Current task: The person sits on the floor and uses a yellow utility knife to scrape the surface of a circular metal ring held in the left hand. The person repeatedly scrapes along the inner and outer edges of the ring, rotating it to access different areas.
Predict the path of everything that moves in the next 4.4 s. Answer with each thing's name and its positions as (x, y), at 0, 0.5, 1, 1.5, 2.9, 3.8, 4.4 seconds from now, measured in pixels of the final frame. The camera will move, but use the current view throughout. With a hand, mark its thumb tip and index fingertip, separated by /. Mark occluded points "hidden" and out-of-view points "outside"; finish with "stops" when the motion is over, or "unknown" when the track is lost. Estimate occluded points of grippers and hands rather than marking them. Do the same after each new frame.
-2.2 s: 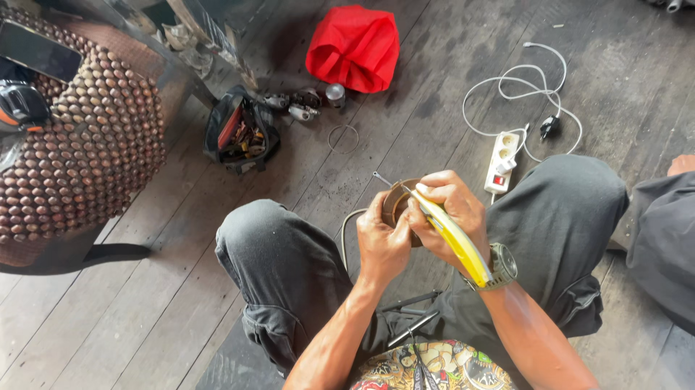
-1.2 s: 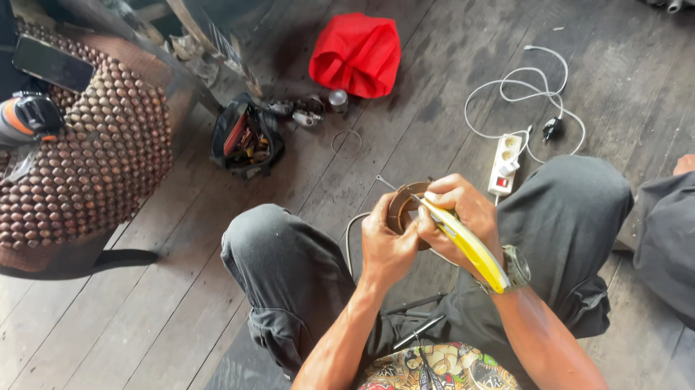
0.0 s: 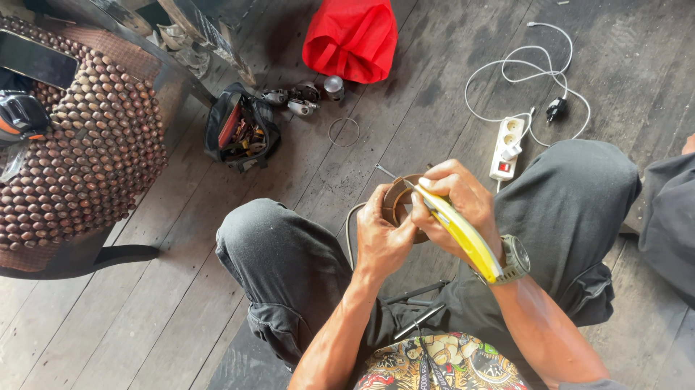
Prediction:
yellow utility knife: (462, 233) (464, 230) (466, 235) (468, 234) (457, 226) (494, 221) (469, 232)
left hand: (418, 204)/(411, 198) (419, 202)/(412, 199) (419, 202)/(412, 197) (422, 202)/(413, 197) (412, 196)/(408, 197) (404, 186)/(410, 174) (379, 188)/(406, 187)
right hand: (413, 193)/(425, 192) (417, 190)/(428, 192) (416, 197)/(426, 197) (415, 197)/(425, 197) (408, 192)/(418, 188) (444, 182)/(452, 180) (414, 192)/(431, 195)

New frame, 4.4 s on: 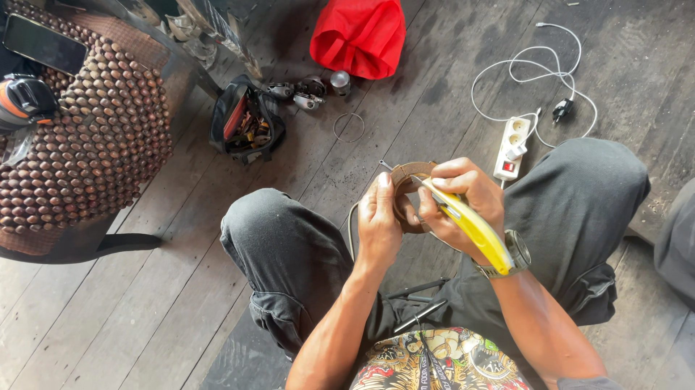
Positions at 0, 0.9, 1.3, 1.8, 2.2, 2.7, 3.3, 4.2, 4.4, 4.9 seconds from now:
yellow utility knife: (474, 226) (463, 226) (468, 227) (467, 228) (466, 225) (465, 221) (501, 207) (507, 185) (509, 182) (526, 209)
brown metal ring: (420, 197) (416, 203) (417, 204) (416, 203) (417, 203) (420, 205) (423, 197) (437, 192) (442, 189) (435, 193)
left hand: (385, 181)/(412, 181) (386, 182)/(406, 199) (385, 183)/(405, 199) (384, 183)/(405, 199) (387, 184)/(407, 201) (390, 185)/(411, 200) (389, 177)/(415, 177) (375, 172)/(401, 159) (422, 189)/(434, 173) (410, 187)/(416, 177)
right hand: (420, 186)/(437, 188) (414, 186)/(431, 191) (417, 190)/(434, 192) (414, 193)/(431, 196) (415, 189)/(432, 190) (418, 184)/(434, 187) (462, 162)/(473, 157) (451, 158)/(464, 145) (465, 151)/(472, 139) (487, 167)/(481, 167)

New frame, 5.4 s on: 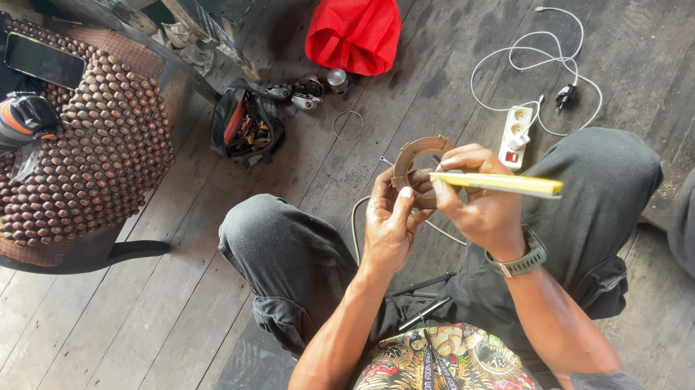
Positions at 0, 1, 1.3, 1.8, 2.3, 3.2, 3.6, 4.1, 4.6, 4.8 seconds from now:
yellow utility knife: (498, 184) (460, 220) (455, 221) (451, 222) (454, 220) (464, 222) (462, 219) stops
brown metal ring: (426, 172) (417, 189) (416, 189) (414, 190) (413, 192) (419, 195) stops
left hand: (409, 188)/(408, 164) (388, 183)/(397, 173) (388, 183)/(397, 175) (389, 182)/(399, 180) (387, 184)/(396, 179) (405, 188)/(409, 178) stops
right hand: (436, 178)/(450, 164) (406, 196)/(421, 193) (404, 196)/(419, 193) (404, 194)/(421, 198) (405, 192)/(423, 198) (415, 192)/(432, 199) (414, 189)/(431, 197) (414, 187)/(431, 197) (410, 190)/(429, 198) (415, 187)/(432, 195)

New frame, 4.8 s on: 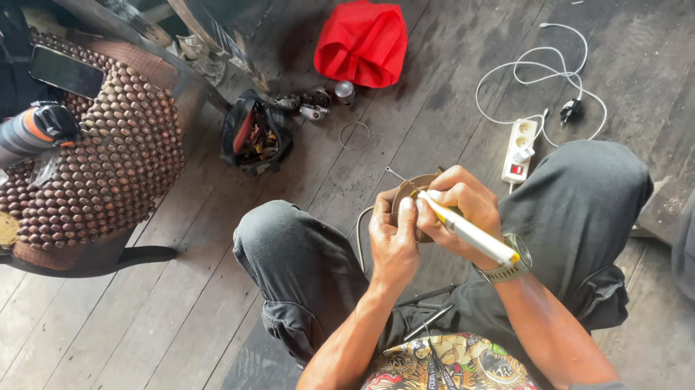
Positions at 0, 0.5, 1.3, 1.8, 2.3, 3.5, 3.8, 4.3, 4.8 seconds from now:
yellow utility knife: (468, 227) (465, 227) (468, 233) (468, 232) (468, 234) (469, 231) (469, 233) (486, 228) (522, 188)
left hand: (410, 198)/(415, 192) (407, 195)/(412, 190) (407, 199)/(411, 195) (411, 200)/(415, 198) (404, 198)/(408, 195) (405, 199)/(411, 193) (405, 198)/(411, 192) (406, 203)/(413, 197) (392, 197)/(401, 188)
right hand: (420, 198)/(436, 206) (416, 197)/(434, 206) (419, 203)/(436, 213) (419, 202)/(438, 213) (419, 202)/(436, 214) (419, 203)/(437, 212) (417, 204)/(436, 213) (427, 204)/(446, 213) (483, 164)/(482, 158)

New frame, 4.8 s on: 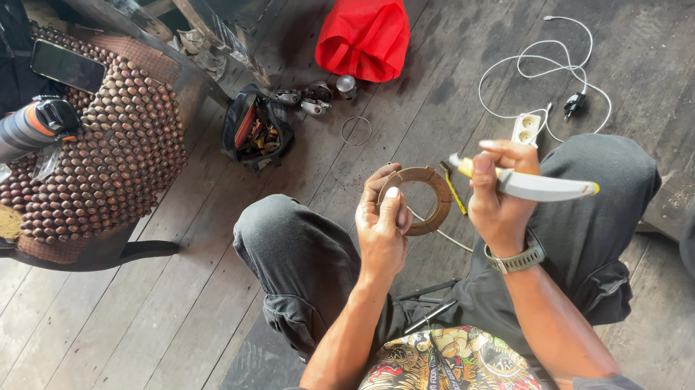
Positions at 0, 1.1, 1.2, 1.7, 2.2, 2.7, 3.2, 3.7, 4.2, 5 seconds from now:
yellow utility knife: (526, 181) (490, 187) (497, 193) (495, 207) (482, 201) (481, 202) (479, 204) (481, 205) (475, 204) (470, 210)
brown metal ring: (416, 202) (432, 202) (431, 199) (419, 208) stops
left hand: (395, 190)/(403, 181) (416, 189)/(425, 185) (411, 190)/(421, 184) (402, 190)/(410, 186) (402, 190)/(412, 190) (403, 191)/(413, 191) (401, 191)/(410, 189) (401, 191)/(411, 190) (398, 191)/(408, 192) (395, 192)/(407, 192)
right hand: (486, 156)/(485, 150) (452, 153)/(453, 145) (469, 151)/(467, 140) (433, 191)/(436, 185) (425, 187)/(430, 182) (424, 190)/(428, 186) (422, 190)/(425, 187) (424, 194)/(427, 193) (420, 189)/(424, 190) (419, 193)/(421, 194)

